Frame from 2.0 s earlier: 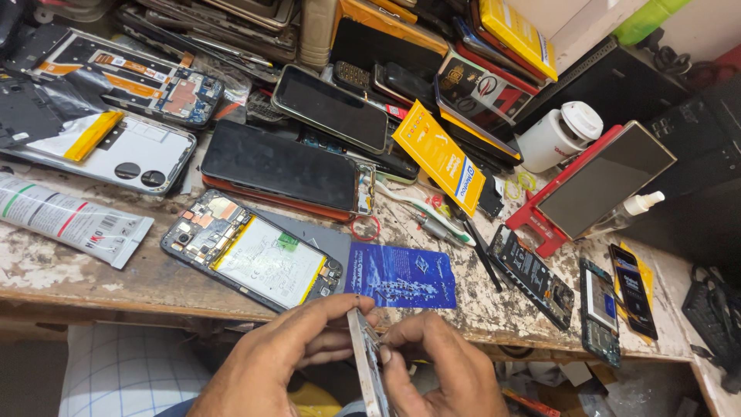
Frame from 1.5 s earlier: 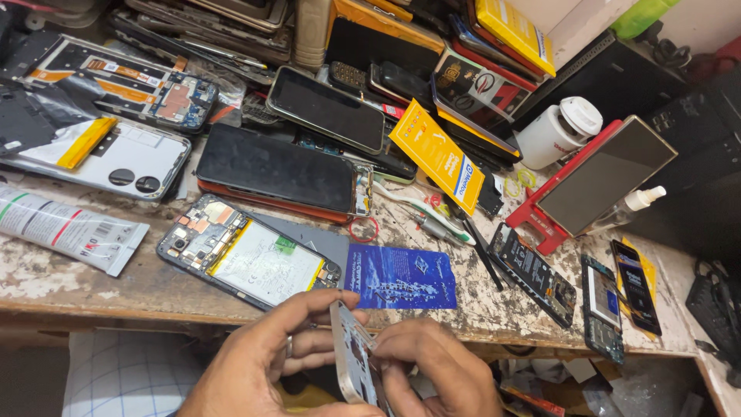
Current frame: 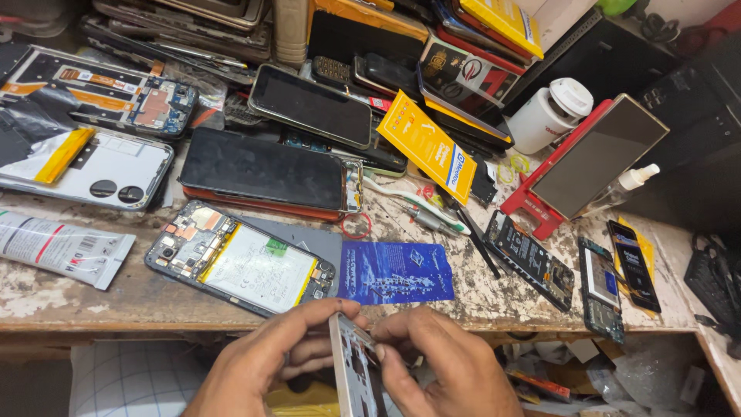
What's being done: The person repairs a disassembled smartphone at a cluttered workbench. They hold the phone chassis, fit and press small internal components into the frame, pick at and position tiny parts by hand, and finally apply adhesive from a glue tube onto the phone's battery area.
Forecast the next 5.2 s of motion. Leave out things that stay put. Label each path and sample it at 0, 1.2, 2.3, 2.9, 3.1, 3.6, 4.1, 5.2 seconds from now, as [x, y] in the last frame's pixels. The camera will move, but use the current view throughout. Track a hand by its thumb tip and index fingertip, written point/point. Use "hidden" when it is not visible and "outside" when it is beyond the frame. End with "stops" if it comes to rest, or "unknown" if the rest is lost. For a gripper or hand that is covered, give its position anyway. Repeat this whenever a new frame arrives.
silver phone mid-frame: [354, 373] [432, 251] [326, 301] stops
left hand: [337, 393]/[339, 301] [328, 344]/[349, 298] outside outside outside outside outside outside
right hand: [386, 351]/[383, 329] [433, 261]/[426, 250] outside [43, 369]/[50, 327] [53, 345]/[57, 297] [19, 381]/[26, 319] outside outside/[131, 392]

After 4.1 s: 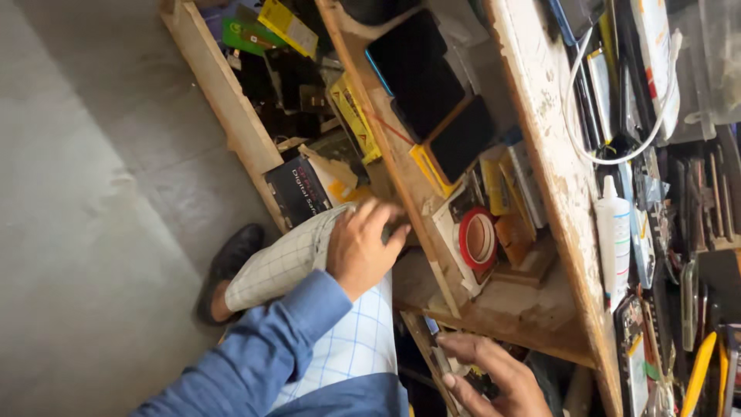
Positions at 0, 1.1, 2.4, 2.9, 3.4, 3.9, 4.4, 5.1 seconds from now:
red tape roll: [478, 240] [478, 240] [478, 240] [478, 240] [478, 240] [482, 240] [478, 219] [497, 231]
left hand: [407, 229]/[401, 214] [438, 191]/[428, 150] [399, 175]/[364, 134] [415, 179]/[380, 137] [476, 256]/[485, 251] [481, 237]/[493, 231] [491, 299]/[506, 287] [504, 311]/[509, 308]
right hand: [449, 376]/[448, 341] [458, 355]/[458, 330] unknown

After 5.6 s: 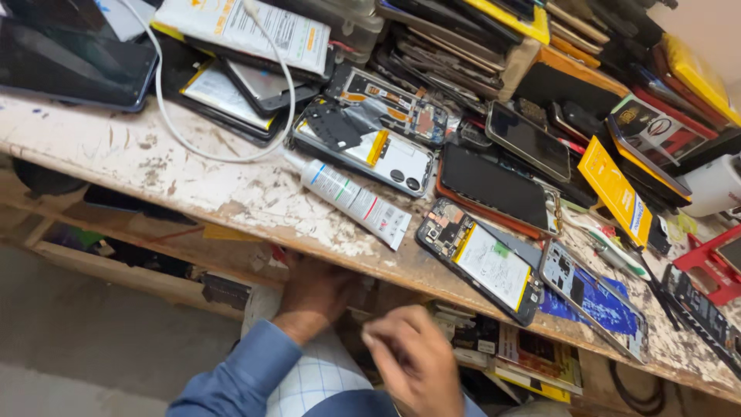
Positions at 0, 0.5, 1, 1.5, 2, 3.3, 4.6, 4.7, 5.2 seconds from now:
small white piece of adhesive tape: [368, 331] [496, 371] [548, 367] [538, 369] [528, 369] [570, 309] [592, 287] [602, 292] [582, 310]
left hand: [352, 289]/[357, 273] [423, 343]/[432, 329] [536, 379]/[532, 373] [526, 377]/[525, 369] [516, 375]/[516, 366] [569, 309]/[568, 308] [568, 287]/[565, 281] [562, 286]/[559, 278] [572, 304]/[572, 296]
right hand: [375, 342]/[378, 332] [506, 380]/[504, 365] [552, 373]/[566, 364] [537, 382]/[553, 365] [523, 385]/[537, 366] [550, 321]/[574, 307] [595, 304]/[607, 293] [602, 312]/[614, 301] [586, 326]/[595, 308]

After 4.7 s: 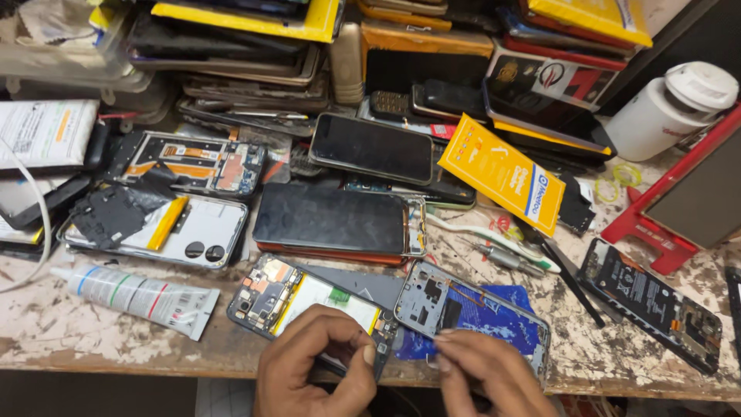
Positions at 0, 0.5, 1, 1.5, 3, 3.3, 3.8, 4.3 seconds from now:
small white piece of adhesive tape: [440, 336] [430, 357] [437, 389] [436, 401] [431, 401] [431, 402] hidden hidden
left hand: [366, 352]/[358, 346] [384, 371]/[380, 363] [412, 392]/[409, 377] [420, 402]/[416, 397] [417, 405]/[412, 401] [418, 406]/[415, 402] [414, 386]/[409, 378] [427, 391]/[417, 388]
right hand: [445, 360]/[447, 349] [438, 376]/[442, 353] [446, 385]/[451, 375] [454, 401]/[456, 388] [444, 402]/[478, 402] [445, 404]/[476, 400] [442, 382]/[459, 380] [454, 391]/[448, 385]

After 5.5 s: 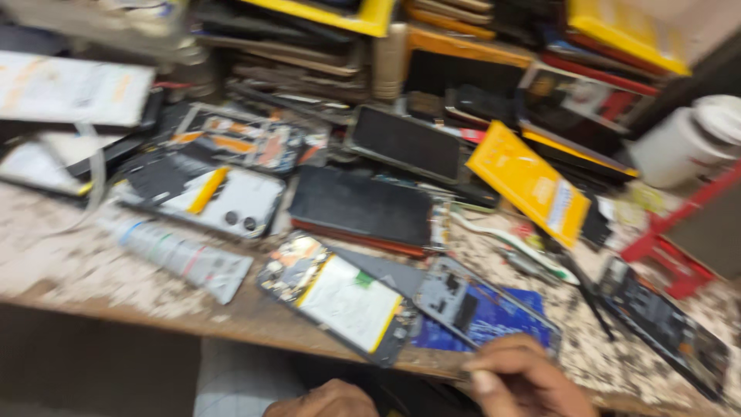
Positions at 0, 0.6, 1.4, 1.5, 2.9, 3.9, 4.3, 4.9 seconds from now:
silver phone mid-frame: [486, 310] [486, 310] [505, 328] [508, 325] hidden outside [464, 370] [398, 315]
left hand: outside/[363, 415] [234, 345]/[234, 330] [502, 290]/[494, 286] [500, 289]/[496, 287] [524, 400]/outside outside outside outside
right hand: [484, 370]/[483, 367] [555, 362]/[558, 359] [563, 342]/[562, 336] [568, 341]/[568, 336] outside outside outside [459, 353]/[449, 331]

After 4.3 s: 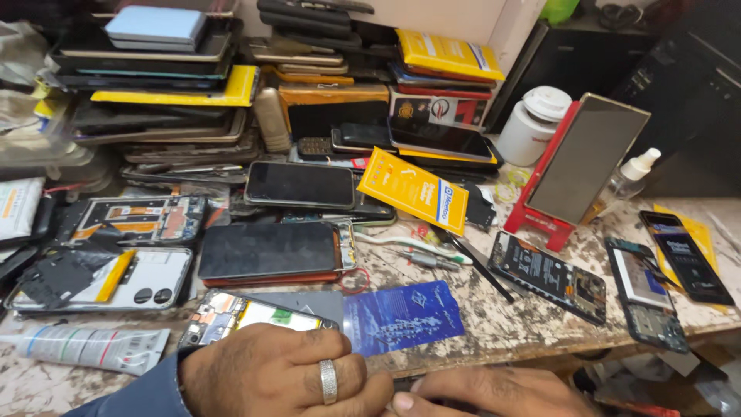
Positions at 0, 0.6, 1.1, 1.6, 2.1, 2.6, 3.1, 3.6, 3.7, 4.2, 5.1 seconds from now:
silver phone mid-frame: [366, 364] [322, 335] [295, 318] [276, 332] [255, 331] [245, 326] [239, 324] [291, 297] [297, 301] [292, 321] [408, 298]
opened phone with yellow-edged white battery: [249, 338] [249, 338] [249, 338] [249, 338] [249, 338] [249, 338] [249, 338] [249, 338] [249, 338] [276, 351] [259, 342]
left hand: [347, 397]/[376, 374] [234, 412]/[254, 392] [154, 389]/[141, 335] [166, 373]/[162, 335] [124, 374]/[133, 336] [115, 397]/[109, 351] [123, 402]/[109, 358] outside/[254, 386] outside/[275, 386] [293, 410]/[290, 396] [252, 359]/[267, 358]
right hand: outside/[442, 406] [397, 356]/[387, 339] [366, 328]/[351, 311] [297, 365]/[281, 341] [261, 363]/[238, 345] [257, 360]/[236, 340] [249, 358]/[229, 341] [272, 341]/[258, 301] [279, 338]/[268, 289] [266, 339]/[268, 271] [406, 332]/[404, 278]

